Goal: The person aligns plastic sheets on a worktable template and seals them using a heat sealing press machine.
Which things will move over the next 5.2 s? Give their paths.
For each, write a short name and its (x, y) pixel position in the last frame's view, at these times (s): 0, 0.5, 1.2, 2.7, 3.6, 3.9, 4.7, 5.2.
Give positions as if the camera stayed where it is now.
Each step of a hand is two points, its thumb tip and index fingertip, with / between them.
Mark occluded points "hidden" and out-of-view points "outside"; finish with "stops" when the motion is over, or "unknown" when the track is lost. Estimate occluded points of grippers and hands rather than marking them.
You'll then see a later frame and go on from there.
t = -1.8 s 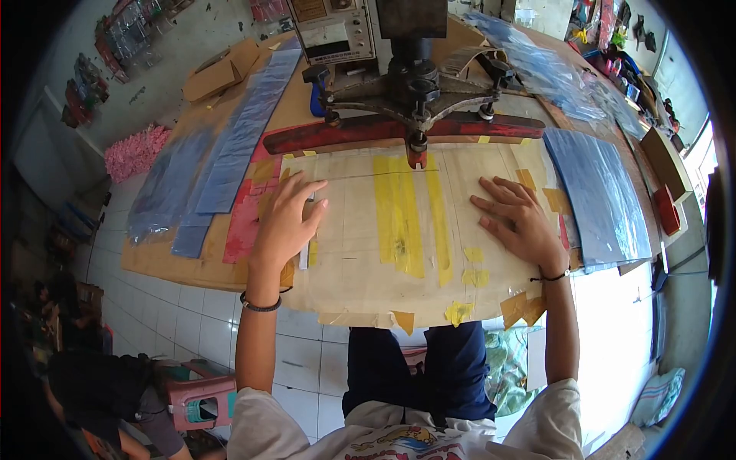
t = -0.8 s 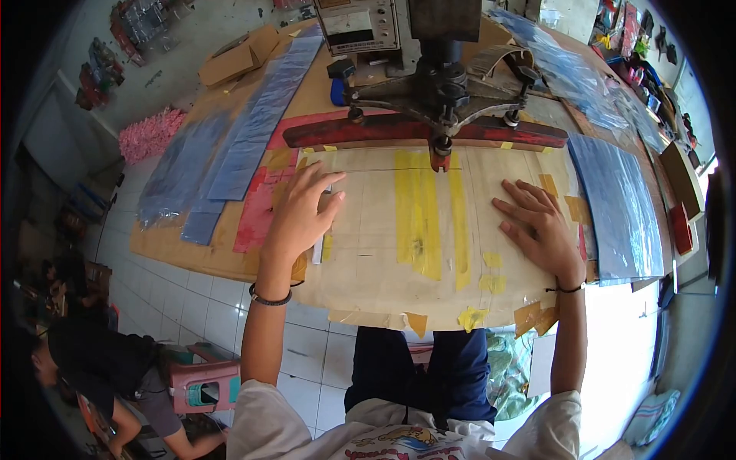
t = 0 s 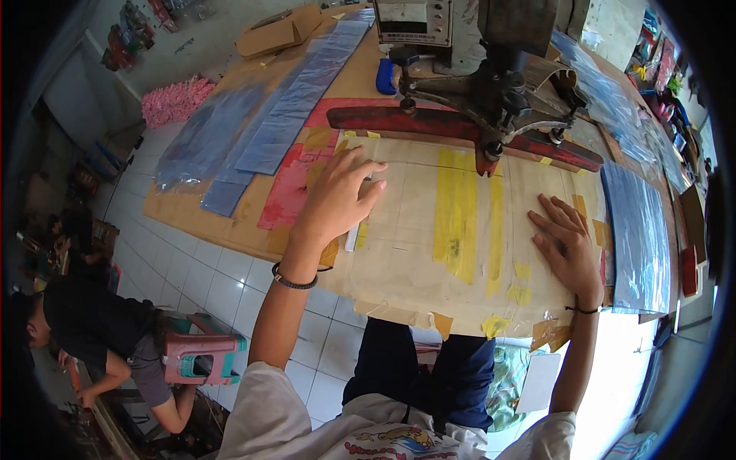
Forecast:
left hand: (380, 184)/(380, 164) (381, 185)/(382, 164) (380, 183)/(382, 163) (369, 177)/(372, 163) (367, 182)/(371, 175) stops

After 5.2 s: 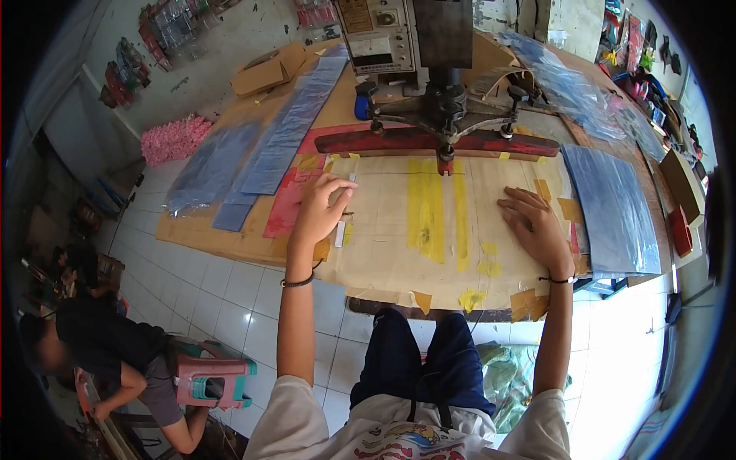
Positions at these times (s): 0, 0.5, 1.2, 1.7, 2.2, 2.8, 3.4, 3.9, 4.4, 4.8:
clear plastic sheet: (439, 232) (441, 231) (438, 243) (436, 260) (439, 252) (472, 243) (219, 159) (210, 163) (205, 157) (212, 165)
left hand: (349, 192)/(353, 187) (348, 194)/(353, 188) (350, 194)/(353, 189) (358, 197)/(357, 191) (383, 200)/(384, 183) (413, 222)/(410, 228) (185, 189)/(187, 185) (186, 190)/(185, 185) (176, 180)/(182, 182) (175, 195)/(169, 195)
right hand: (510, 217)/(504, 203) (508, 217)/(503, 204) (457, 232)/(453, 206) (504, 226)/(505, 204) (504, 231)/(507, 221) (543, 191)/(543, 185) (526, 201)/(523, 199) (525, 205)/(522, 201) stops

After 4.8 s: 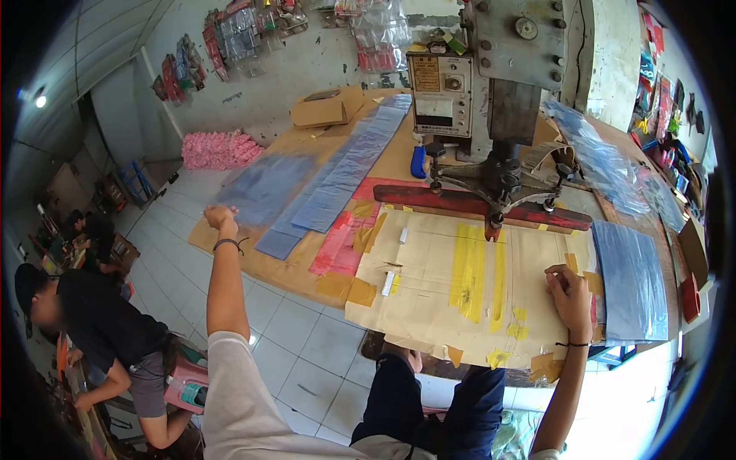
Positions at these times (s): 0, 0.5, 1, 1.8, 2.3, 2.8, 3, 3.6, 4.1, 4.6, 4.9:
left hand: (218, 207)/(212, 204) (230, 197)/(210, 199) (253, 207)/(241, 201) (240, 208)/(227, 206) stops
right hand: (552, 276)/(550, 275) (551, 276)/(550, 272) (595, 245)/(588, 241) (601, 228)/(593, 219) (600, 220)/(599, 218) (599, 226)/(597, 217) (599, 226)/(596, 219) (599, 224)/(599, 223) (620, 216)/(620, 212) (661, 211)/(663, 209) (685, 222)/(687, 220)

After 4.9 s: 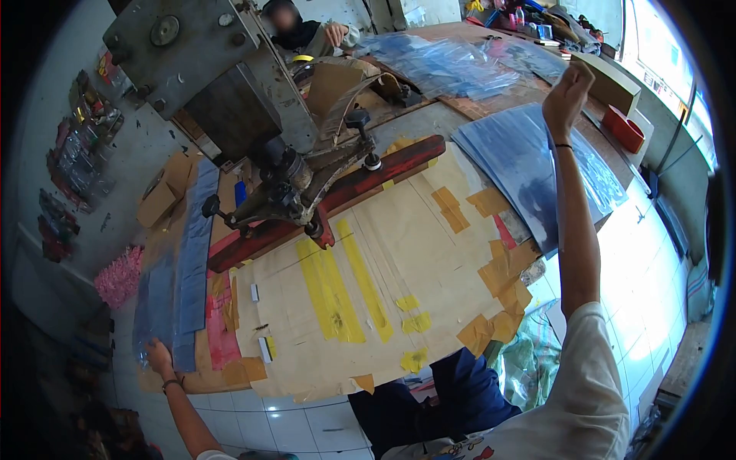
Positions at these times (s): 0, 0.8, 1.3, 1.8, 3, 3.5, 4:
clear plastic sheet: (558, 159) (551, 161) (548, 175) (544, 174) (588, 147) (543, 180) (424, 385)
left hand: (152, 337)/(144, 341) (155, 337)/(145, 342) (157, 336)/(147, 341) (124, 333)/(123, 324) (545, 224)/(519, 176) (503, 188)/(517, 180) (372, 385)/(358, 346)
right hand: (569, 64)/(571, 61) (519, 79)/(519, 79) (521, 111)/(522, 116) (520, 123)/(523, 122) (666, 75)/(661, 65) (550, 75)/(519, 31) (316, 303)/(313, 293)

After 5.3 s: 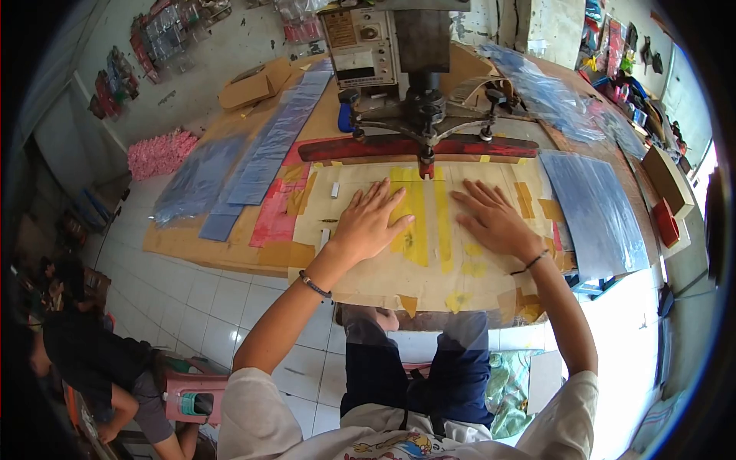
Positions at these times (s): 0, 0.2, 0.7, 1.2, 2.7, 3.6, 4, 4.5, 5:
clear plastic sheet: (435, 264) (436, 262) (425, 235) (421, 240) (423, 240) (421, 238) (425, 240) (416, 237) (409, 233)
left hand: (409, 220)/(397, 187) (403, 213)/(394, 184) (383, 185)/(378, 166) (384, 183)/(374, 161) (386, 187)/(366, 161) (373, 180)/(353, 159) (368, 184)/(350, 163) (340, 200)/(333, 179) (338, 200)/(336, 186)
right hand: (461, 218)/(457, 193) (473, 217)/(469, 193) (463, 184)/(458, 168) (464, 185)/(463, 168) (458, 184)/(457, 167) (462, 179)/(465, 164) (467, 182)/(466, 171) (471, 179)/(478, 188) (474, 175)/(482, 184)

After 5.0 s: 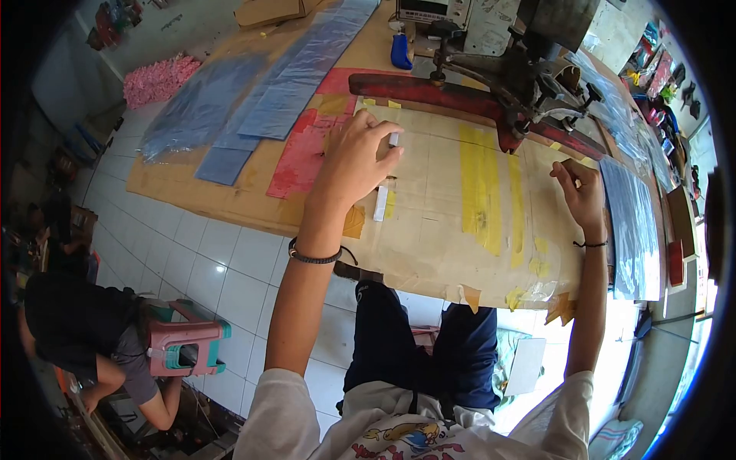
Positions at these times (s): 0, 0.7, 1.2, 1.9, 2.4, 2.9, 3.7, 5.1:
clear plastic sheet: (477, 209) (473, 212) (479, 218) (485, 215) (494, 217) stops
right hand: (555, 164)/(556, 174) (554, 207)/(551, 188) (554, 208)/(553, 190) (554, 212)/(554, 192) (556, 213)/(555, 195) stops

